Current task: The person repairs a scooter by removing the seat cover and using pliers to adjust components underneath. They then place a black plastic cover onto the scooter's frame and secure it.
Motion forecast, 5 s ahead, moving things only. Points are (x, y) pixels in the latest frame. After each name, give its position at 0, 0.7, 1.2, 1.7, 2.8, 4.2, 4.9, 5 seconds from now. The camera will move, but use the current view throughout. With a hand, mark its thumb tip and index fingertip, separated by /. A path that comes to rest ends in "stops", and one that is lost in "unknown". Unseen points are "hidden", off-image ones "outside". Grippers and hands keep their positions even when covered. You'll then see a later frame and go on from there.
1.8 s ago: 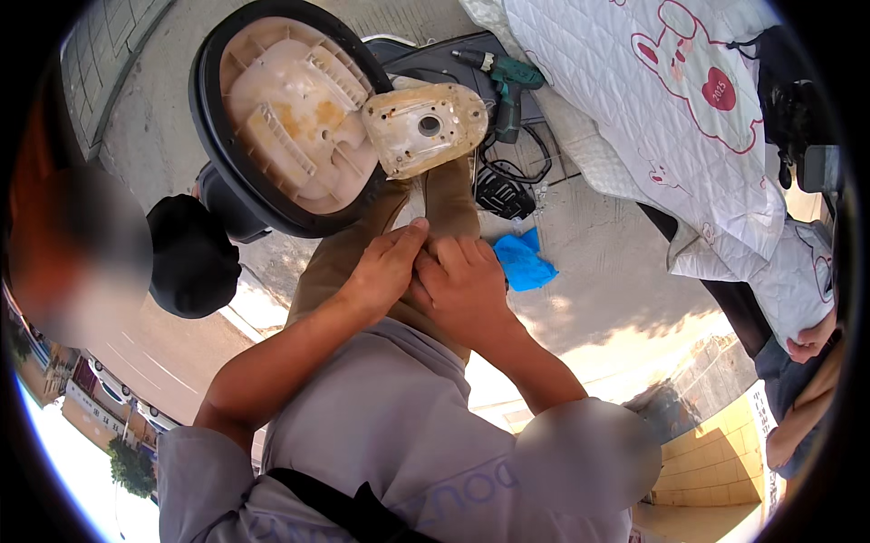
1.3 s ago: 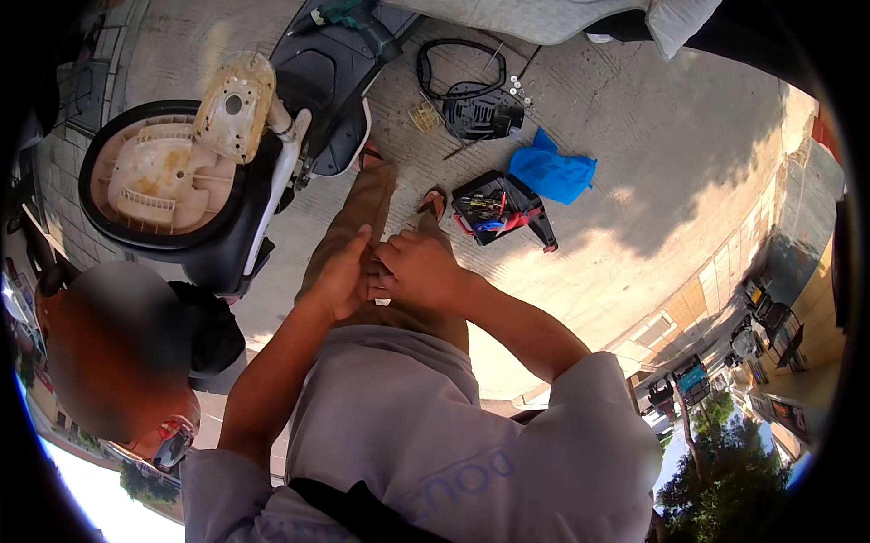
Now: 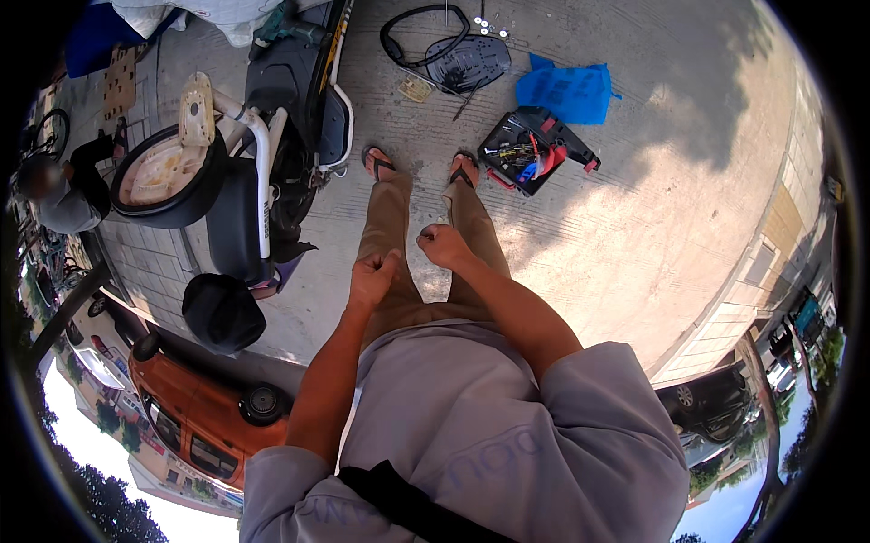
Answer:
left hand: (394, 255)/(393, 272) (335, 370)/(338, 367) (275, 370)/(281, 372) (285, 366)/(287, 363) (159, 329)/(162, 328) (66, 213)/(68, 215) (47, 138)/(50, 139) (48, 130)/(51, 132)
right hand: (419, 237)/(423, 236) (473, 291)/(485, 282) (390, 293)/(394, 284) (299, 289)/(308, 284) (109, 245)/(113, 239) (56, 156)/(59, 155) unknown

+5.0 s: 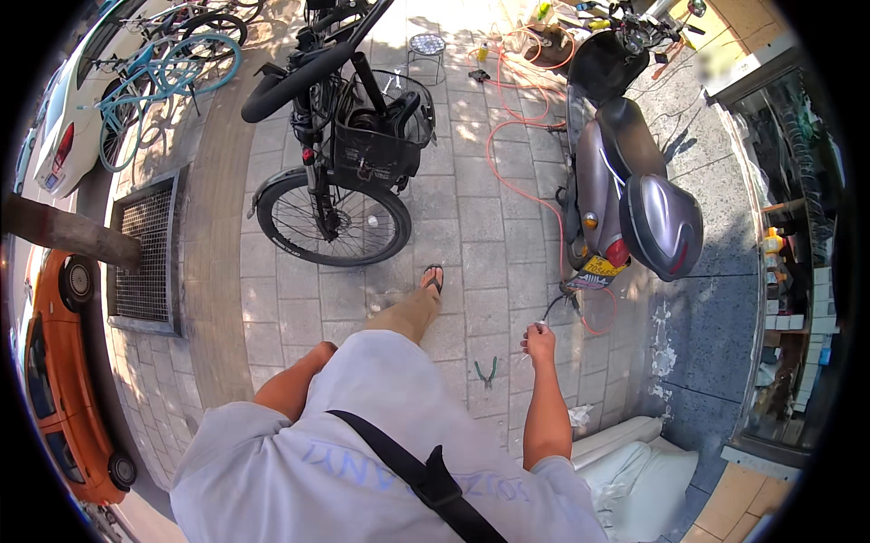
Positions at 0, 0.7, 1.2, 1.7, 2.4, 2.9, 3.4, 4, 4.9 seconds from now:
orange and blue long-nose pliers: hidden (384, 143) (384, 143) (384, 143) (469, 146) (463, 254) (456, 342) (456, 361) (491, 327)
green-handled pliers: (485, 373) (485, 373) (485, 373) (485, 373) (485, 373) (485, 373) (485, 373) (485, 373) (515, 317)
left hand: (342, 356)/(335, 357) (463, 183)/(450, 183) (460, 169)/(448, 174) (436, 162)/(423, 161) (490, 125)/(482, 134) (492, 275)/(485, 269) (555, 332)/(553, 327) (547, 315)/(549, 317) (549, 371)/(544, 365)
right hand: (529, 324)/(528, 325) (513, 162)/(517, 162) (435, 145)/(437, 144) (400, 148)/(396, 147) (476, 118)/(469, 123) (504, 268)/(506, 272) (476, 351)/(467, 356) (476, 372)/(469, 378) (500, 362)/(499, 361)

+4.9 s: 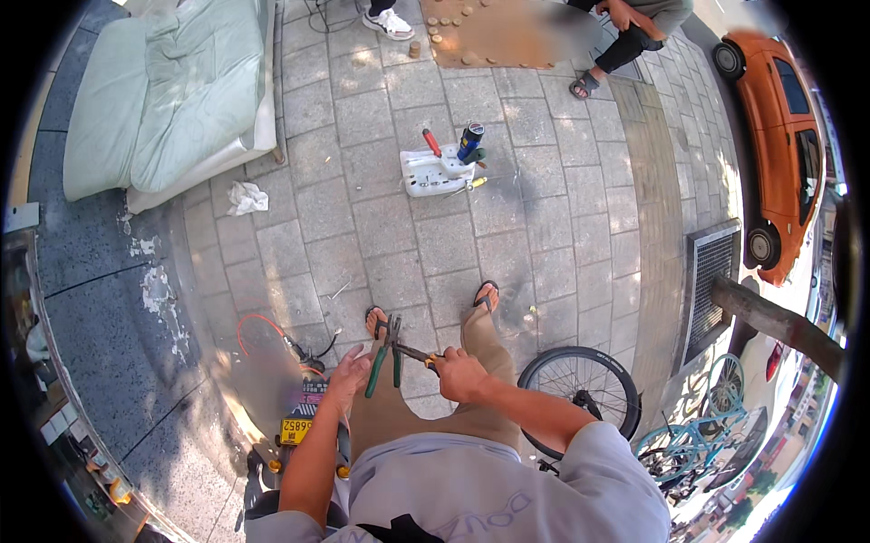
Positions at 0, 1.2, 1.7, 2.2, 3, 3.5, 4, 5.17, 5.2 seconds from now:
orange and blue long-nose pliers: (426, 358) hidden (699, 163) (696, 75) outside outside outside outside outside
green-handled pliers: (386, 356) (603, 135) (651, 98) (649, 30) outside outside outside outside outside
left hand: (364, 361)/(362, 350) (700, 126)/(696, 130) (715, 64)/(717, 68) outside outside outside outside outside outside
right hand: (446, 377)/(440, 367) (670, 309)/(665, 313) (726, 146)/(724, 149) (720, 78)/(721, 82) outside outside outside outside outside

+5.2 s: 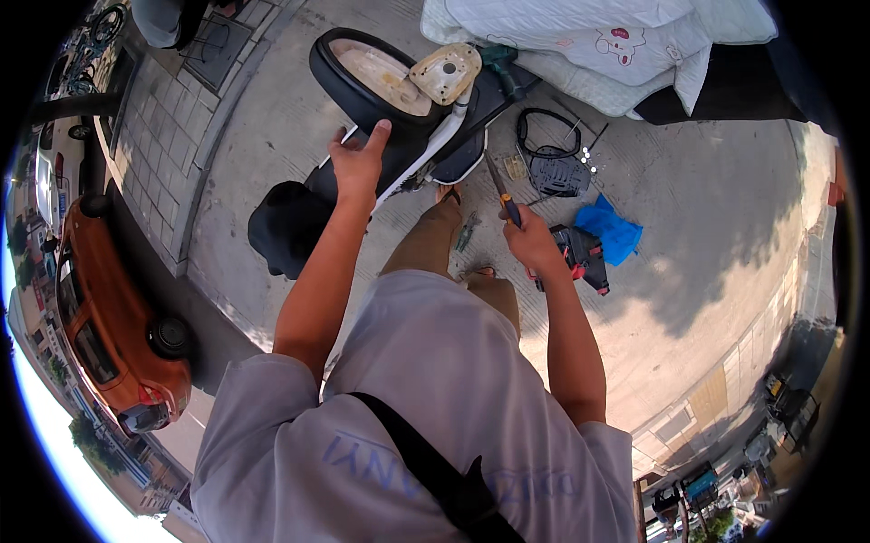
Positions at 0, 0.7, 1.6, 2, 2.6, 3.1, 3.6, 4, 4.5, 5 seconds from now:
orange and blue long-nose pliers: (506, 198) (504, 77) (504, 99) (484, 89) (474, 70) (481, 68) (495, 80) (503, 55) (568, 147) (563, 168)
left hand: (383, 126)/(341, 134) (385, 107)/(341, 119) (458, 53)/(450, 54) (457, 47)/(449, 52) (448, 72)/(447, 73) (453, 75)/(451, 75) (460, 69)/(457, 66) (445, 48)/(443, 51) (452, 58)/(445, 59) (445, 33)/(448, 41)
right hand: (507, 226)/(504, 217) (512, 91)/(513, 93) (510, 121)/(505, 117) (496, 107)/(480, 100) (491, 81)/(473, 78) (477, 77)/(487, 92) (496, 89)/(503, 107) (513, 69)/(519, 79) (564, 161)/(561, 174) (562, 182)/(559, 193)

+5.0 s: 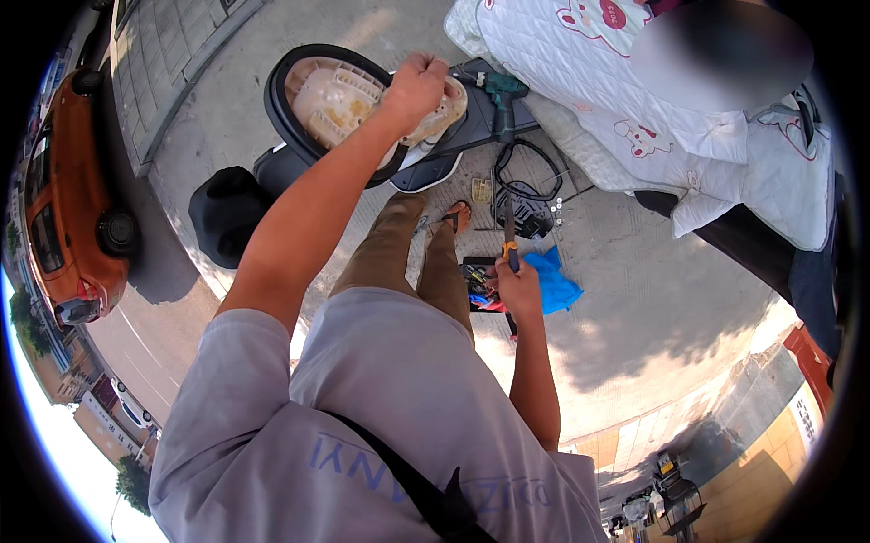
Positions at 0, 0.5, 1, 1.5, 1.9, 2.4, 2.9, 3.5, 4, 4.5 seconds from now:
orange and blue long-nose pliers: (510, 244) (497, 244) (451, 187) (453, 183) (443, 170) (472, 203) (475, 189) (456, 180) (454, 187) (456, 170)
black scooter seat with beige underside: (333, 109) (333, 109) (336, 119) (334, 112) (316, 120) (303, 129) stops
left hand: (444, 63)/(446, 70) outside (318, 108)/(270, 96) (315, 83)/(281, 55) (334, 80)/(298, 34) (415, 145)/(421, 139) (402, 132)/(412, 131) (413, 138)/(416, 136) (404, 143)/(409, 138) (401, 137)/(406, 141)
right hand: (501, 259)/(494, 266) (491, 262)/(494, 266) (445, 210)/(444, 215) (462, 207)/(468, 187) (455, 198)/(463, 163) (476, 225)/(481, 204) (475, 216)/(479, 208) (461, 207)/(464, 198) (459, 213)/(462, 212) (465, 194)/(468, 194)

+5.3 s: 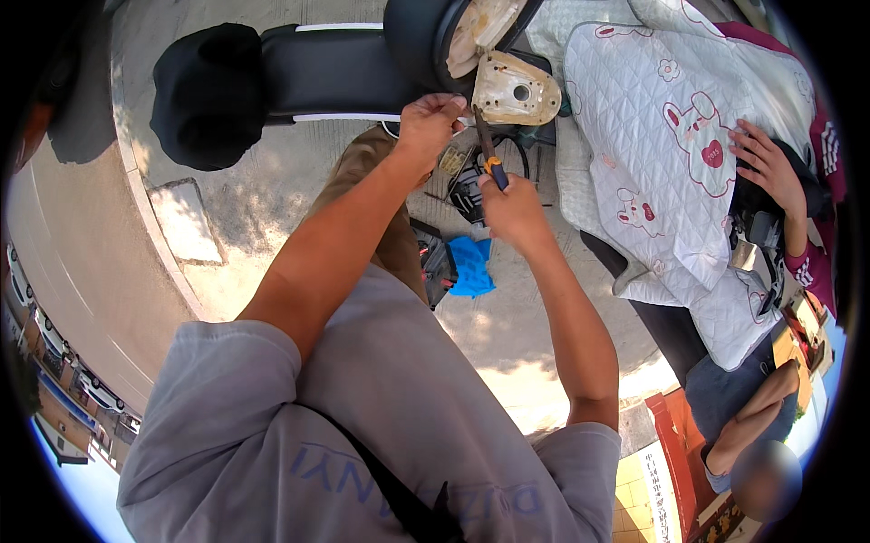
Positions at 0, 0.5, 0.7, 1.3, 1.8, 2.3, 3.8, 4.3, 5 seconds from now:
orange and blue long-nose pliers: (489, 159) (497, 149) (498, 155) (477, 157) (483, 160) (461, 189) (483, 137) (461, 123) (459, 112)
black scooter seat with beige underside: (459, 37) (459, 37) (459, 37) (459, 37) (459, 37) (459, 37) (459, 37) (498, 4) (509, 24)
left hand: (462, 99)/(465, 104) (462, 102)/(462, 104) (463, 103)/(464, 104) (471, 101)/(472, 106) (480, 105)/(480, 113) (440, 132)/(439, 135) outside (425, 63)/outside (452, 85)/(398, 6)
right hand: (482, 175)/(486, 198) (492, 168)/(490, 178) (495, 173)/(490, 184) (453, 166)/(454, 180) (462, 174)/(461, 191) (456, 211)/(460, 223) (469, 156)/(459, 160) (448, 142)/(441, 145) (445, 126)/(436, 136)

